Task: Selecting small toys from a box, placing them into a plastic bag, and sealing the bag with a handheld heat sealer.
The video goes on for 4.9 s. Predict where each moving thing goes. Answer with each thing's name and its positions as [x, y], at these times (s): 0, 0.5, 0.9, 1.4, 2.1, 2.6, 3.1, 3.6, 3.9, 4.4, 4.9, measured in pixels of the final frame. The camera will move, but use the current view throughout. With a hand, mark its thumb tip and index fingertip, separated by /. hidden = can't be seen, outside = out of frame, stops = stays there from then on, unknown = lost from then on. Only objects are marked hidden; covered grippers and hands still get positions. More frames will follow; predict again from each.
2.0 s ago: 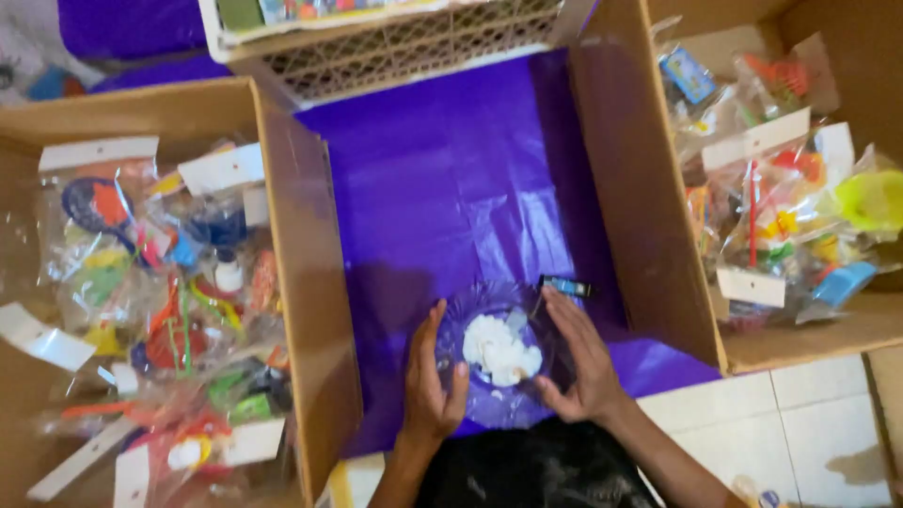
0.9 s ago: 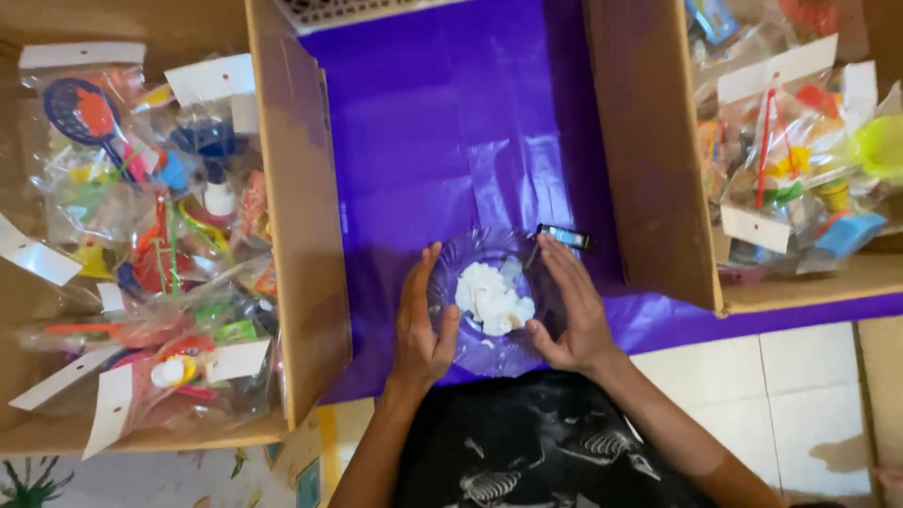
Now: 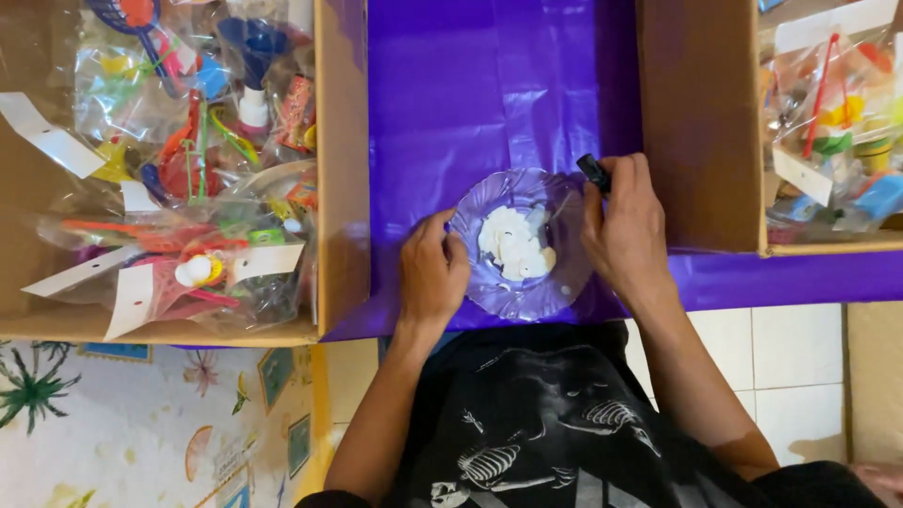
black lighter: [595, 174] [603, 266] [600, 271] [596, 277] [582, 267] [573, 258] [571, 258] [561, 252] [557, 254] stops
glass dish with white candle wax: [519, 244] [519, 244] [519, 244] [519, 244] [516, 222] [510, 224] [511, 230] [513, 222] stops
left hand: [450, 236]/[456, 210] [440, 218]/[446, 196] [438, 215]/[443, 192] [445, 214]/[449, 193] [441, 224]/[446, 200] [438, 226]/[443, 205] [440, 233]/[443, 212] [446, 230]/[448, 203] [447, 225]/[448, 198] [440, 223]/[445, 197] [437, 219]/[441, 197]
right hand: [592, 186]/[600, 171] [579, 256]/[581, 245] [584, 265]/[607, 254] [578, 277]/[607, 263] [565, 267]/[597, 262] [554, 260]/[582, 257] [547, 266]/[574, 259] [537, 255]/[566, 238] [535, 255]/[564, 239] [541, 253]/[560, 243] [535, 253]/[556, 235]

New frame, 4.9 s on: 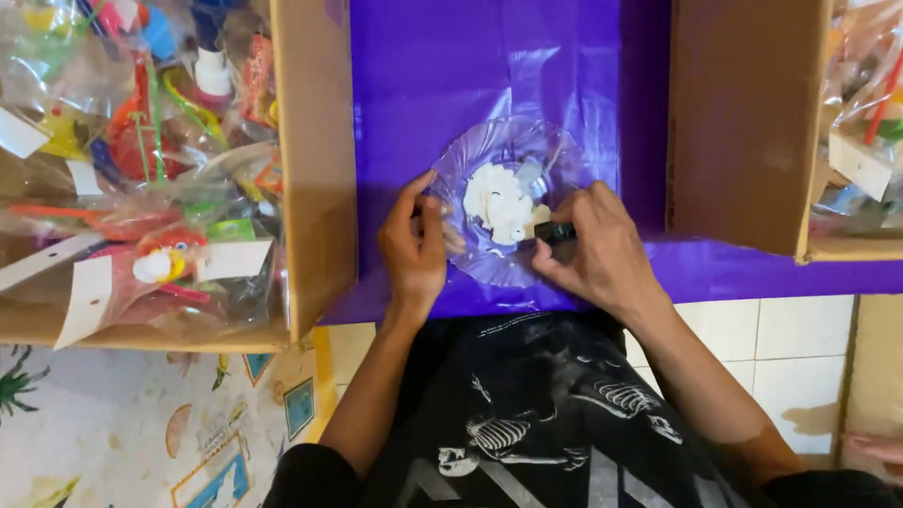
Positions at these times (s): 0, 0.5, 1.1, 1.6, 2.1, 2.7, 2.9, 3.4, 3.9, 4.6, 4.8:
black lighter: [555, 231] [553, 248] [556, 252] [565, 248] [586, 272] [569, 267] [566, 268] [568, 265] stops
glass dish with white candle wax: [511, 202] [509, 206] [508, 225] [513, 223] [513, 240] [518, 228] stops
left hand: [429, 202]/[433, 176] [429, 220]/[432, 190] [445, 269]/[434, 225] [446, 270]/[430, 220] [454, 275]/[440, 231] [442, 262]/[439, 240] [440, 265]/[445, 248] [438, 265]/[442, 244] [437, 262]/[429, 223] [456, 265]/[468, 243] [454, 265]/[466, 243]
right hand: [536, 240]/[559, 221] [532, 257]/[558, 236] [538, 260]/[560, 244] [552, 260]/[564, 238] [576, 279]/[581, 273] [541, 269]/[571, 262] [545, 267]/[571, 262] [548, 267]/[572, 263] [548, 270]/[567, 259] stops

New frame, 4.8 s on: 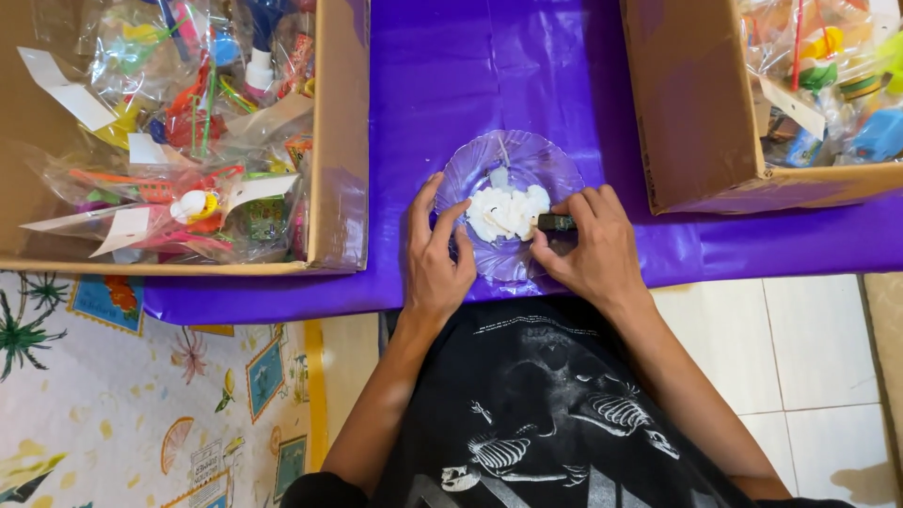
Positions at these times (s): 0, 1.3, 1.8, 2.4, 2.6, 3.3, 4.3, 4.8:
black lighter: [556, 223] [552, 223] [552, 222] [554, 222] [554, 222] [555, 221] [567, 219] [599, 207]
right hand: [539, 230]/[557, 216] [543, 235]/[552, 216] [544, 235]/[554, 215] [544, 235]/[555, 214] [545, 235]/[555, 213] [545, 234]/[556, 212] [559, 238]/[571, 209] [587, 211]/[595, 194]

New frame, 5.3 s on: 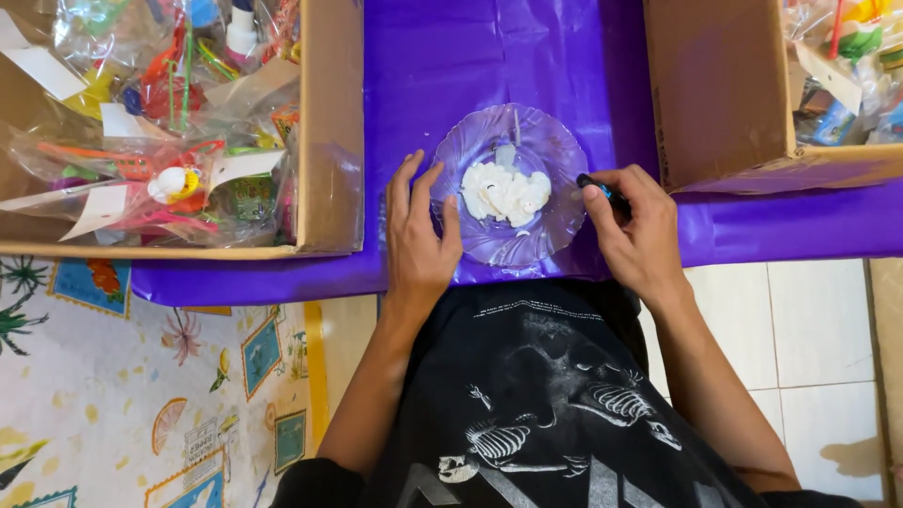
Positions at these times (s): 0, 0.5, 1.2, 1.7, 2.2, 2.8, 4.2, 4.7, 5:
black lighter: [602, 192] [604, 185] [596, 159] stops
toy bag with white and yellow toy: [172, 185] [172, 185] [172, 185] [172, 185] [172, 185] [172, 185] [172, 185] [172, 185] [125, 168]
left hand: [448, 200]/[441, 166] [449, 213]/[441, 165] [451, 210]/[448, 176] [452, 205]/[452, 172] [472, 198]/[471, 177] [488, 206]/[478, 179] [426, 260]/[399, 199] [58, 187]/[63, 135] outside
right hand: [588, 186]/[587, 179] [592, 188]/[600, 165] [598, 170]/[612, 145] [608, 177]/[614, 146] [603, 180]/[601, 149] [526, 232]/[569, 156] [426, 237]/[435, 123] [223, 196]/[161, 98] [258, 221]/[115, 123]

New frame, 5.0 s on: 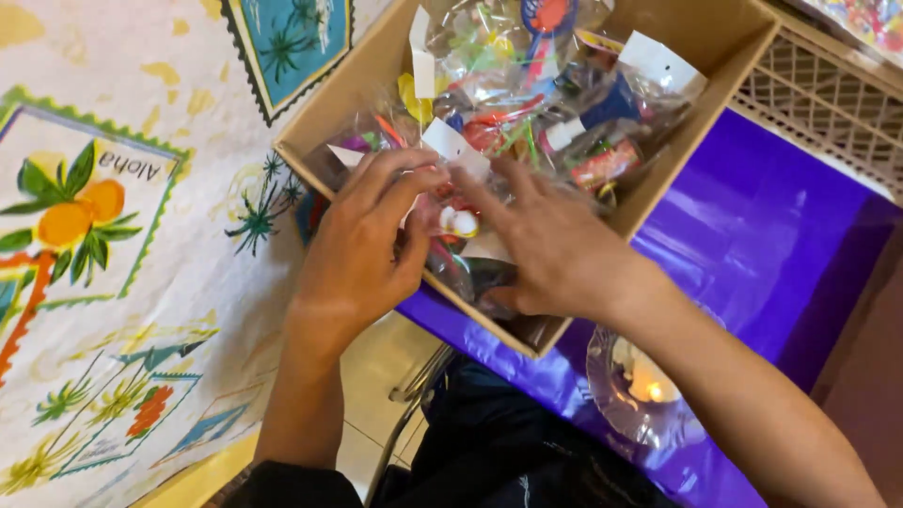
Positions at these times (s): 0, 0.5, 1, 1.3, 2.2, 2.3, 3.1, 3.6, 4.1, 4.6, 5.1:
toy bag with yellow oval toy: hidden outside outside outside outside outside outside outside outside [508, 33] [497, 34]
toy bag with white and yellow toy: [457, 222] [480, 179] [458, 211] [440, 279] stops
toy bag with blue racket: [547, 20] [547, 20] [540, 1] [527, 39] hidden hidden hidden hidden [602, 180] stops
toy bag with orange camera and green basket: hidden hidden [492, 11] [505, 30] [492, 65] [493, 54] [492, 184] stops
toy bag with light blue toys: hidden hidden hidden hidden hidden hidden hidden [474, 76] [503, 140] [504, 149] [502, 149]
left hand: [419, 205]/[447, 172] [459, 236]/[438, 120] [475, 215]/[457, 176] [449, 67]/[435, 37] [436, 38]/[424, 41] [438, 67]/[440, 59] [457, 37]/[461, 46] [489, 52]/[474, 56] [472, 137]/[443, 144] [475, 188]/[479, 160] [474, 193]/[484, 164]
right hand: [492, 303]/[457, 170] [494, 216]/[452, 173] [490, 71]/outside [502, 102]/[526, 8] [531, 118]/[502, 109] [561, 67]/[533, 70] [475, 163]/[477, 90] [436, 159]/[401, 138] outside [502, 43]/[518, 42] [480, 80]/[543, 69]

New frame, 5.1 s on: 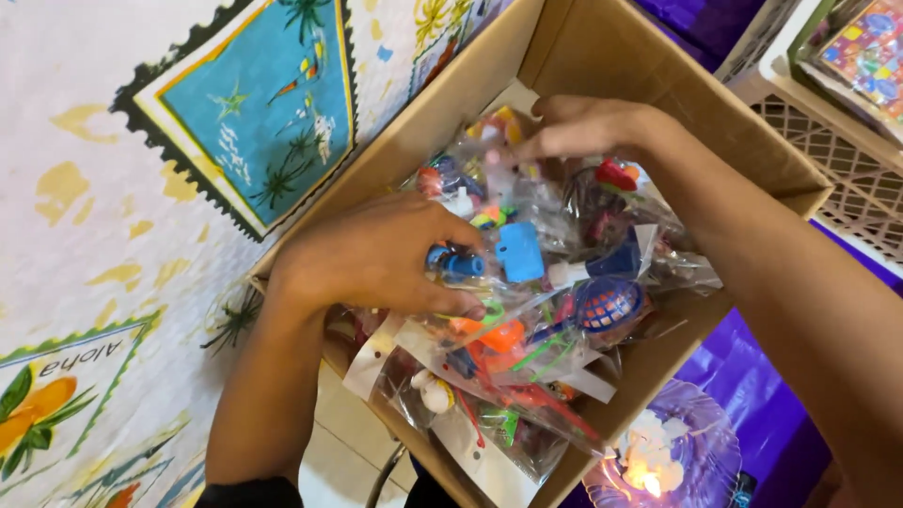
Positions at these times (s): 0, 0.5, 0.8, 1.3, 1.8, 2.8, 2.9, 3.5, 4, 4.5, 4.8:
toy bag with yellow oval toy: [505, 138] [534, 107] [568, 70] [595, 69] [584, 84] [595, 80] [582, 87] [578, 103] [612, 82] [621, 89] [627, 96]
toy bag with light blue toys: [505, 254] [506, 258] [511, 254] [521, 256] [521, 256] [520, 262] [521, 261] [502, 258] [519, 253] [531, 244] [534, 239]
left hand: [472, 311]/[486, 267] [453, 312]/[447, 279] [483, 306]/[459, 252] [496, 242]/[484, 196] [495, 202]/[508, 190] [532, 233]/[511, 211] [544, 223]/[506, 221] [498, 224]/[494, 215] [544, 223]/[511, 211] [512, 194]/[517, 202] [548, 193]/[528, 180]
right hand: [486, 169]/[554, 153] [529, 137]/[556, 139] [558, 125]/[591, 112] [576, 97]/[579, 115] [558, 113]/[562, 127] [566, 118]/[580, 119] [566, 124]/[586, 120] [582, 133]/[593, 110] [599, 118]/[621, 121] [592, 123]/[599, 131] [614, 128]/[634, 137]

